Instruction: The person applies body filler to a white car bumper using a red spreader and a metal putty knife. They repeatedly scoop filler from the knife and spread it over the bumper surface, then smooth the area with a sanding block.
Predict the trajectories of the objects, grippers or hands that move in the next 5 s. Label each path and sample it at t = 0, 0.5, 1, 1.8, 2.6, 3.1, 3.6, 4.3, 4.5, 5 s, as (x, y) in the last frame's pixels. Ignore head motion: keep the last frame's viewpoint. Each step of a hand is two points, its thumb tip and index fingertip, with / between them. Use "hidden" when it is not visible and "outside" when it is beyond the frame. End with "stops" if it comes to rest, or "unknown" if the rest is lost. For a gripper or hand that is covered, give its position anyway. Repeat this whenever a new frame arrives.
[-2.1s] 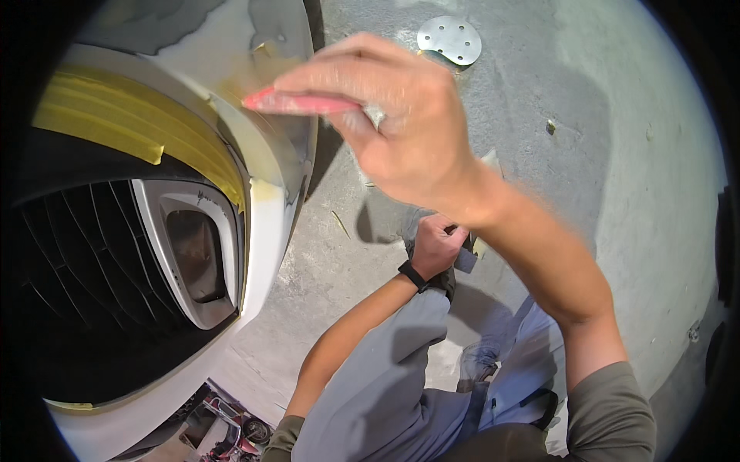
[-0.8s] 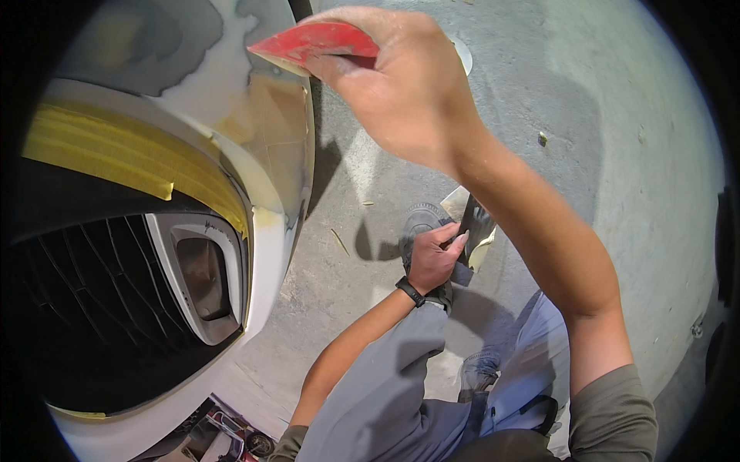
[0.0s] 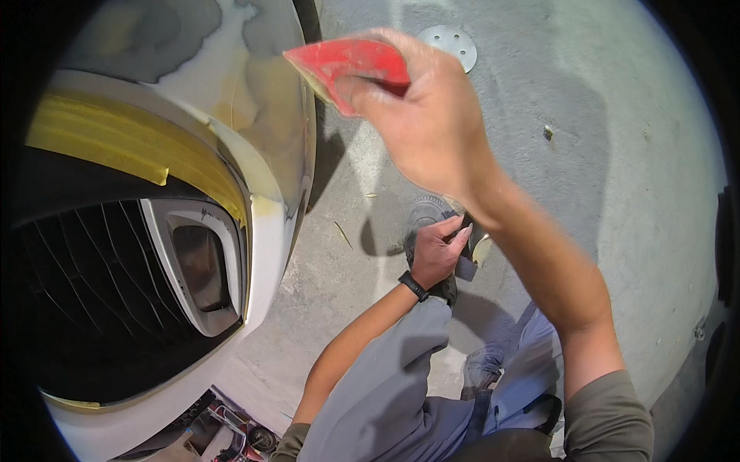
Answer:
red plastic spreader: (345, 66) (300, 52) (302, 230) (316, 19) (293, 11) (290, 118) (300, 235) outside (296, 29) (296, 203)
metal putty knives with filler: (475, 231) (480, 220) (484, 219) (477, 220) (476, 223) (486, 202) (482, 222) (481, 220) (475, 229) (483, 220)
right hand: (337, 95)/(317, 71) (301, 60)/(266, 45) (318, 234)/(285, 219) (326, 32)/(303, 16) (301, 13)/outside (322, 118)/(276, 103) (325, 241)/(292, 220) (306, 3)/outside (294, 41)/(273, 25) (320, 209)/(289, 188)

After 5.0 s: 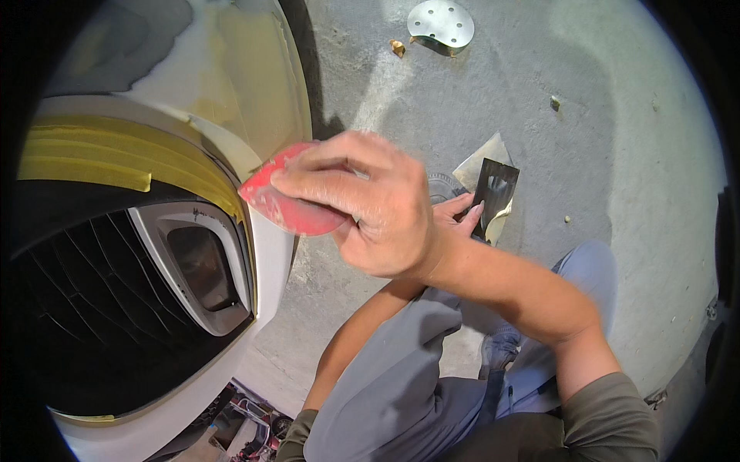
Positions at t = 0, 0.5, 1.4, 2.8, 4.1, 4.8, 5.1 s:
red plastic spreader: (294, 194) (304, 251) (268, 24) (261, 10) (304, 245) outside outside
right hand: (320, 197)/(284, 180) (331, 243)/(293, 232) (282, 25)/(244, 17) (272, 18)/(235, 11) (328, 249)/(289, 235) outside outside

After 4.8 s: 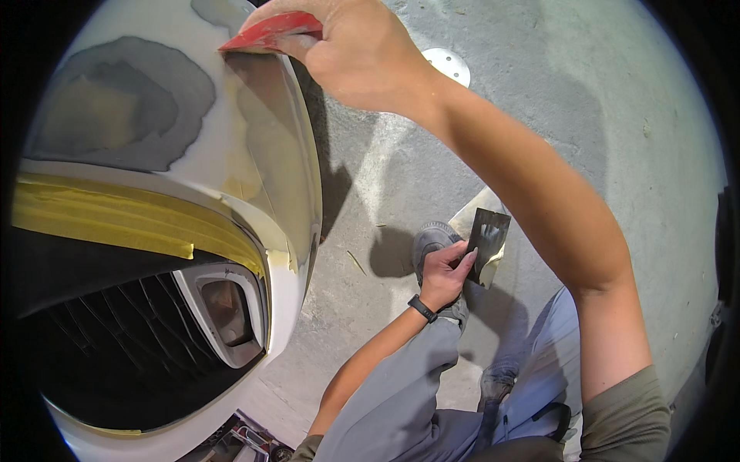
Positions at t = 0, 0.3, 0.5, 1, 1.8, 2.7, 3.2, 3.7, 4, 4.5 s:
red plastic spreader: (272, 32) (275, 49) (280, 99) (308, 246) (507, 211) (578, 235) (548, 272) (552, 270) (536, 291) (566, 268)
metal putty knives with filler: (487, 241) (488, 241) (486, 246) (490, 239) (466, 225) (502, 219) (487, 201) (474, 189) (475, 188) (500, 210)
left hand: (474, 253)/(477, 246) (475, 253)/(477, 246) (474, 255)/(477, 247) (471, 255)/(472, 244) (457, 241)/(460, 225) (467, 239)/(485, 207) (459, 229)/(480, 200) (453, 223)/(475, 200) (454, 220)/(477, 194) (468, 231)/(491, 207)
right hand: (289, 34)/(251, 27) (289, 54)/(248, 53) (301, 97)/(262, 95) (337, 244)/(293, 237) (507, 226)/(504, 182) (565, 254)/(598, 188) (552, 273)/(554, 250) (550, 285)/(551, 250) (544, 301)/(541, 266) (571, 280)/(560, 249)

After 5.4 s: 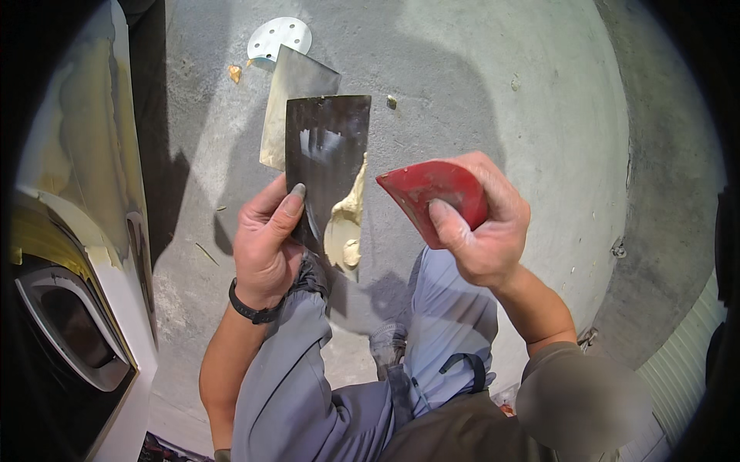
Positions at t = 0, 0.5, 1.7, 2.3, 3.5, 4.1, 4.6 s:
red plastic spreader: (434, 196) (441, 164) (134, 231) (144, 296) (184, 55) (130, 55) (143, 161)
metal putty knives with filler: (328, 173) (304, 150) (359, 166) (351, 185) (226, 199) (222, 218) (242, 257)
left hand: (294, 200)/(310, 166) (278, 186)/(290, 152) (336, 197)/(338, 184) (337, 199)/(339, 188) (221, 228)/(232, 202) (215, 245)/(221, 226) (212, 250)/(219, 231)
right hand: (433, 208)/(428, 170) (439, 180)/(434, 149) (174, 222)/(122, 214) (175, 286)/(132, 275) (188, 62)/(181, 56) (132, 57)/(120, 48) (162, 152)/(136, 139)

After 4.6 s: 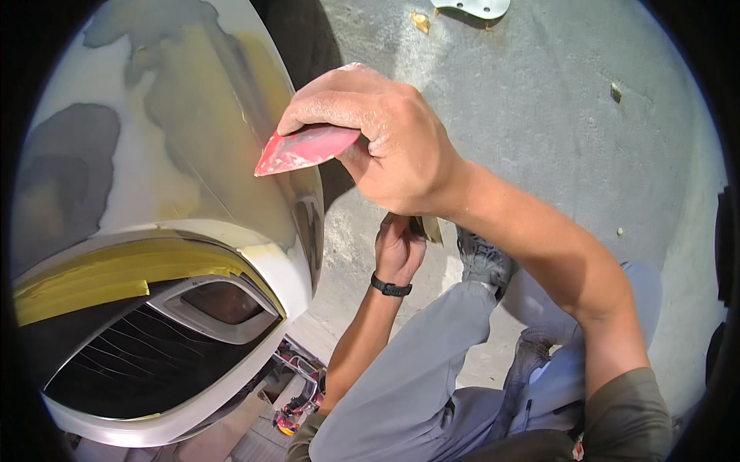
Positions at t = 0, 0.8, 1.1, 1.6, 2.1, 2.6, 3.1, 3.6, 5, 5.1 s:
red plastic spreader: (305, 149) (439, 209) (471, 141) (137, 34) (183, 9) outside (290, 126) (321, 195) (347, 257) (334, 258)
metal putty knives with filler: (427, 225) (392, 138) (392, 167) (411, 171) (415, 169) (412, 175) (422, 213) (408, 137) (413, 174) (412, 174)
left hand: (395, 212)/(406, 192) (393, 194)/(409, 163) (385, 198)/(393, 171) (398, 201)/(410, 176) (406, 199)/(417, 175) (401, 206)/(415, 179) (395, 204)/(407, 182) (388, 207)/(408, 183) (399, 225)/(414, 201) (399, 228)/(414, 203)
right hand: (332, 134)/(290, 127) (462, 230)/(434, 203) (481, 142)/(464, 123) outside/(141, 23) outside/(186, 1) outside/(208, 3) (301, 107)/(268, 111) (339, 200)/(306, 202) (367, 265)/(356, 248) (355, 266)/(345, 248)

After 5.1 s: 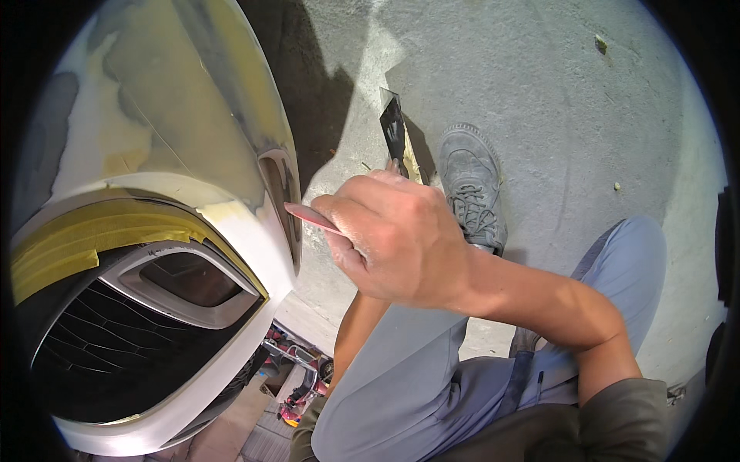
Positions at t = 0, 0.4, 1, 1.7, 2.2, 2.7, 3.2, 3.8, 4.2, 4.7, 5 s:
red plastic spreader: (314, 218) (289, 189) (481, 207) (555, 96) (563, 152) (582, 130) (567, 152) (560, 159) (623, 117) (599, 133) (603, 121)
metal putty knives with filler: (395, 133) (396, 117) (395, 134) (439, 116) (445, 71) (455, 58) (446, 52) (461, 61) (447, 52) (503, 88) (533, 116)
left hand: (385, 191)/(399, 164) (389, 187)/(404, 159) (387, 174)/(405, 138) (426, 138)/(439, 101) (430, 108)/(443, 71) (433, 99)/(444, 69) (433, 96)/(441, 65) (432, 100)/(451, 68) (426, 94)/(439, 68) (464, 115)/(483, 85) (483, 131)/(501, 101)
right hand: (339, 227)/(326, 205) (321, 204)/(302, 181) (469, 203)/(457, 197) (549, 119)/(537, 80) (557, 172)/(544, 130) (564, 150)/(551, 125) (565, 168)/(547, 136) (569, 156)/(548, 127) (624, 144)/(608, 110) (610, 149)/(590, 106) (610, 139)/(599, 109)

